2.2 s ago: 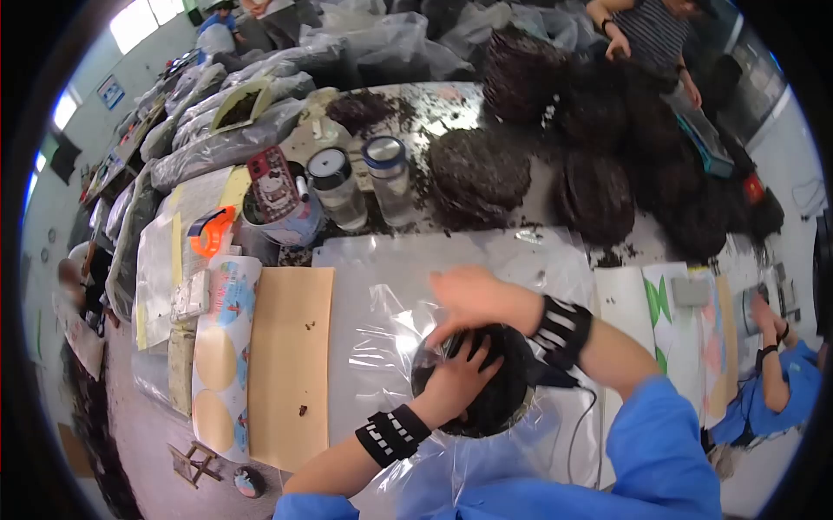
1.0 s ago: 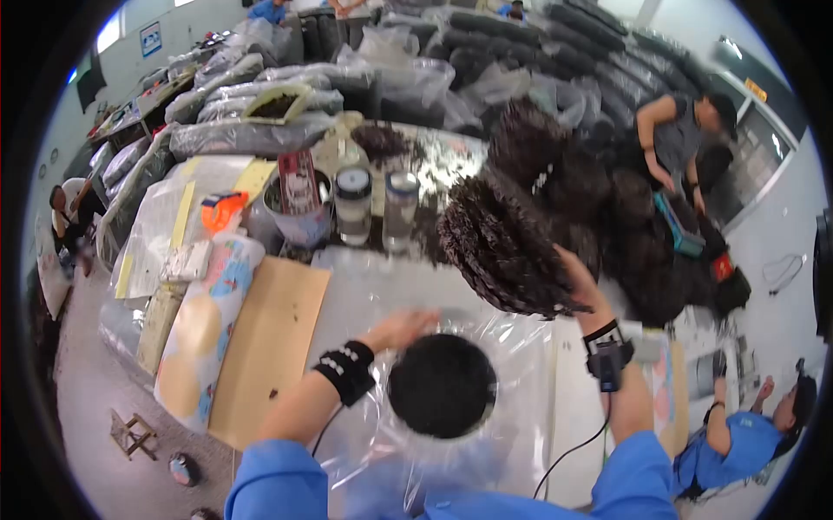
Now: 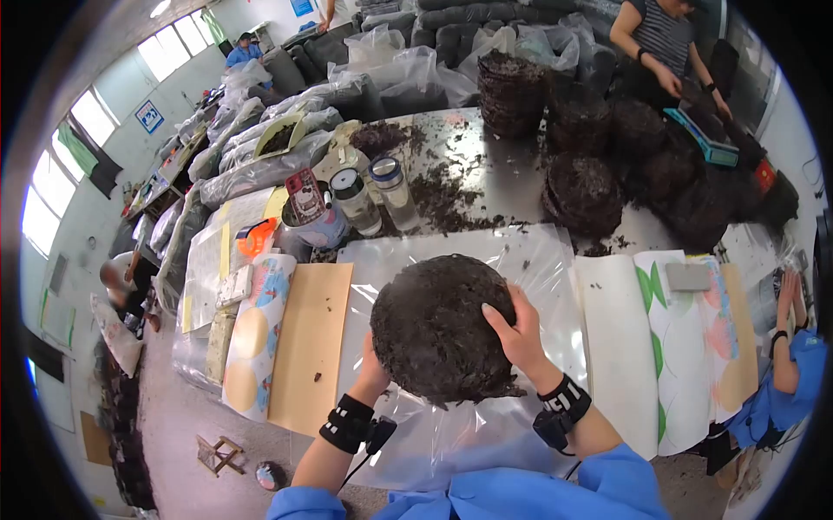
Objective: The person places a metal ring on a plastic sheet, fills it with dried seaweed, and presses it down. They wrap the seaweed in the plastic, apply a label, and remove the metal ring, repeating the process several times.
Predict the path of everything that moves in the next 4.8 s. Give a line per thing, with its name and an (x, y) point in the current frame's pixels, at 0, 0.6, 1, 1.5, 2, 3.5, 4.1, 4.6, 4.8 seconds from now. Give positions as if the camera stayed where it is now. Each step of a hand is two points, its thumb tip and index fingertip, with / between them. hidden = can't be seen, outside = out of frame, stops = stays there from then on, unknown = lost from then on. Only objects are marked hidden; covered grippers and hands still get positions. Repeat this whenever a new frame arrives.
stack of dried seaweed discs: (445, 328) (459, 312) (506, 265) (440, 335) (447, 336) (457, 342) (455, 345) (462, 341) (466, 335)
clear plastic sheet: (456, 364) (456, 364) (456, 364) (456, 364) (456, 364) (456, 364) (456, 364) (460, 341) (466, 341)
left hand: (375, 324)/(394, 309) (363, 321)/(394, 308) (484, 369)/(489, 337) (361, 303)/(392, 285) (422, 327)/(409, 298) (423, 306)/(425, 295) (399, 502)/(412, 493) (453, 391)/(435, 340) (458, 374)/(441, 345)
right hand: (492, 305)/(492, 289) (517, 286)/(503, 276) (562, 262)/(532, 249) (487, 318)/(494, 283) (476, 320)/(491, 296) (439, 376)/(430, 328) (438, 375)/(430, 326) (478, 372)/(479, 326) (555, 368)/(565, 340)

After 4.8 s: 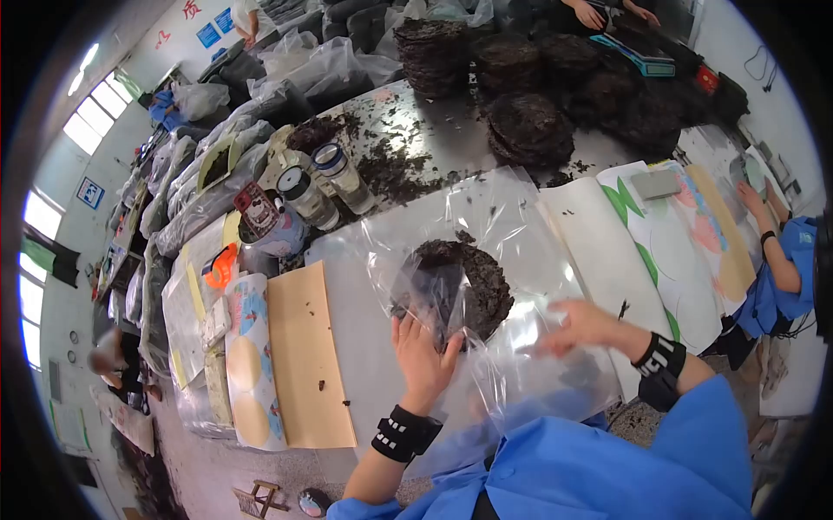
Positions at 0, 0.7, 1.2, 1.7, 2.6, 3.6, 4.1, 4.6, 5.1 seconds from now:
stack of dried seaweed discs: (454, 292) (451, 286) (445, 280) (428, 280) (442, 281) (455, 288) (441, 288) (441, 278) (443, 288)
clear plastic sheet: (456, 302) (446, 286) (457, 276) (448, 290) (451, 292) (454, 293) (444, 294) (446, 283) (446, 290)
round green label: hidden hidden hidden hidden hidden hidden (449, 280) (445, 294) (447, 297)
left hand: (459, 335)/(432, 310) (454, 338)/(429, 307) (452, 311)/(443, 282) (457, 298)/(456, 269) (489, 299)/(453, 257) (485, 300)/(453, 262) (484, 307)/(477, 273) (447, 305)/(420, 270) (382, 275)/(395, 252)
right hand: (554, 300)/(554, 271) (456, 308)/(453, 258) (495, 270)/(497, 225) (453, 291)/(457, 261) (474, 280)/(476, 277) (631, 188)/(637, 191) (480, 324)/(474, 266) (426, 310)/(418, 262) (455, 340)/(456, 266)

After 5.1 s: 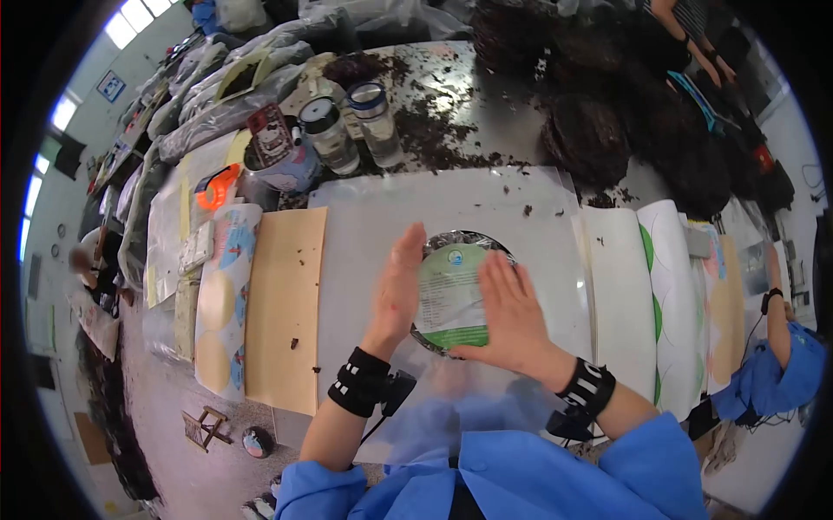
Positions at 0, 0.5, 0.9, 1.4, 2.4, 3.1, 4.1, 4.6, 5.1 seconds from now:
metal ring mold: (466, 294) (447, 271) (421, 303) (434, 297) (448, 307) (465, 436) (399, 467) (376, 443) (451, 299)
stack of dried seaweed discs: (466, 294) (415, 282) (413, 301) (434, 297) (456, 343) outside hidden hidden hidden
clear plastic sheet: (466, 294) (412, 283) (413, 301) (434, 297) (456, 343) outside hidden hidden hidden
round pink and blue label: hidden hidden (225, 240) (411, 302) (443, 316) outside hidden hidden hidden
clear plastic sheet: hidden hidden hidden hidden hidden (371, 390) (450, 328) (458, 317) (460, 308)
left hand: (396, 252)/(416, 227) (312, 299)/(324, 263) (250, 246)/(243, 245) (376, 343)/(381, 316) (425, 304)/(430, 286) (456, 442)/(447, 431) (354, 448)/(359, 433) (336, 416)/(338, 417) (455, 339)/(444, 280)
right hand: (455, 344)/(480, 265) (524, 259)/(475, 257) (500, 286)/(475, 273) (529, 295)/(510, 287) (407, 328)/(406, 282) (436, 439)/(410, 421) (464, 493)/(476, 480) (435, 465)/(436, 447) (530, 469)/(528, 450)

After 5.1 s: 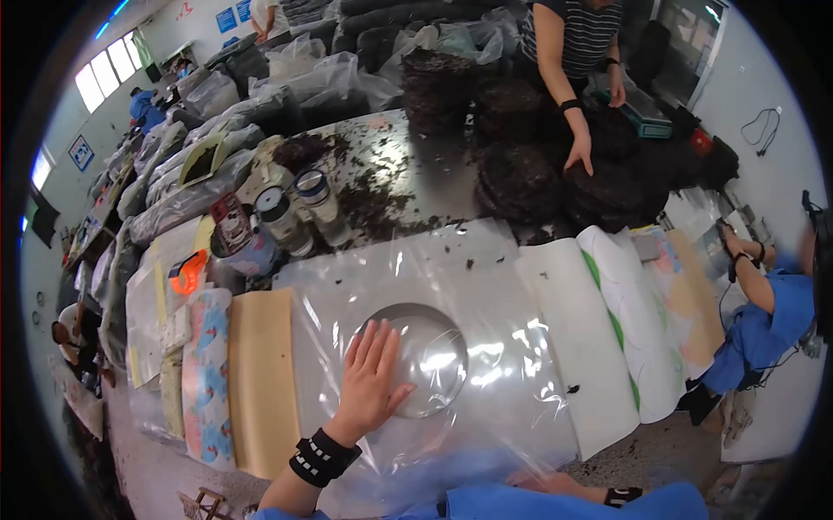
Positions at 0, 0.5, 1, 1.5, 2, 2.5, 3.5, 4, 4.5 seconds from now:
single dried seaweed disc: (518, 177) (518, 175) (479, 222) (409, 364) (411, 359) (409, 352) (402, 345) hidden hidden
stack of dried seaweed discs: (518, 190) (518, 190) (518, 190) (518, 190) (518, 190) (518, 190) (494, 174) (403, 329) (394, 343)
left hand: (414, 389)/(395, 340) (424, 387)/(403, 340) (462, 457)/(474, 421) (404, 401)/(387, 357) (404, 387)/(397, 330) (400, 327)/(395, 295) (391, 320)/(385, 291) (357, 343)/(325, 310) (369, 346)/(339, 311)
right hand: (523, 496)/(516, 479) (547, 192)/(545, 201) (528, 238)/(528, 240) (450, 364)/(453, 300) (419, 369)/(407, 324) (421, 291)/(416, 284) (513, 218)/(502, 173) (420, 393)/(388, 369) (418, 328)/(426, 296)

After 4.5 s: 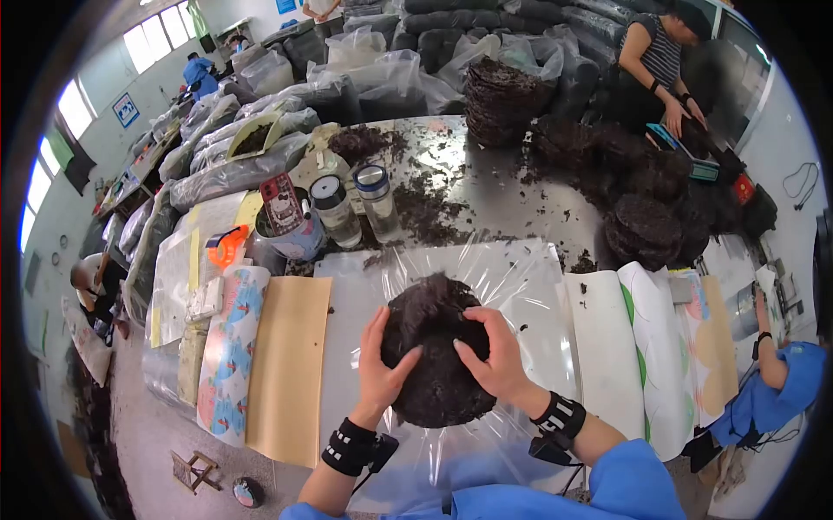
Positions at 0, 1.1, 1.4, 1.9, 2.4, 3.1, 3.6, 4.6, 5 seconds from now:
clear plastic sheet: (442, 370) (442, 370) (442, 370) (442, 370) (442, 370) (441, 374) (445, 370) (447, 354) (448, 373)
stack of dried seaweed discs: (437, 351) (424, 351) (431, 359) (431, 362) (437, 366) (438, 374) (445, 365) (453, 362) (455, 352)
left hand: (411, 350)/(385, 311) (386, 363)/(342, 331) (413, 355)/(390, 319) (437, 366)/(445, 329) (387, 305)/(390, 291) (338, 382)/(322, 346) (436, 396)/(434, 374) (450, 386)/(430, 333) (451, 359)/(434, 327)
right hand: (463, 340)/(475, 309) (479, 292)/(475, 259) (462, 329)/(461, 311) (430, 402)/(424, 351) (420, 406)/(418, 349) (423, 410)/(417, 354) (540, 390)/(550, 367) (473, 374)/(472, 353) (447, 375)/(444, 339)

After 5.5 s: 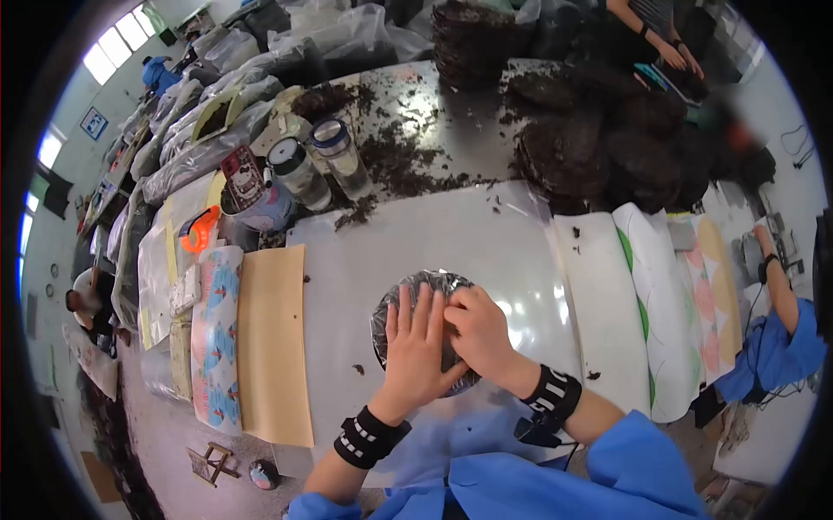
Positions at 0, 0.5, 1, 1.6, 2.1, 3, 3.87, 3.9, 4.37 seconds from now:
metal ring mold: (429, 333) (429, 333) (429, 333) (429, 333) (429, 333) (439, 324) (431, 349) (429, 350) (421, 354)
clear plastic sheet: (429, 333) (441, 331) (446, 336) (432, 332) (433, 333) (438, 327) (429, 351) (427, 352) (421, 354)
stack of dried seaweed discs: (429, 333) (436, 329) (432, 332) (432, 332) (433, 333) (438, 328) (428, 351) (426, 352) (421, 354)
round green label: hidden (687, 378) (688, 379) (494, 331) (431, 328) (438, 329) hidden hidden hidden
left hand: (470, 362)/(441, 295) (461, 355)/(454, 299) (463, 355)/(452, 297) (462, 355)/(450, 306) (429, 340)/(409, 287) (371, 348)/(368, 329) (206, 412)/(209, 415) (204, 415)/(207, 419) (178, 426)/(177, 431)
right hand: (454, 331)/(451, 320) (634, 340)/(640, 359) (669, 388)/(672, 385) (515, 367)/(531, 307) (427, 328)/(427, 274) (521, 293)/(503, 284) (488, 326)/(470, 323) (488, 326)/(472, 323) (504, 344)/(496, 341)

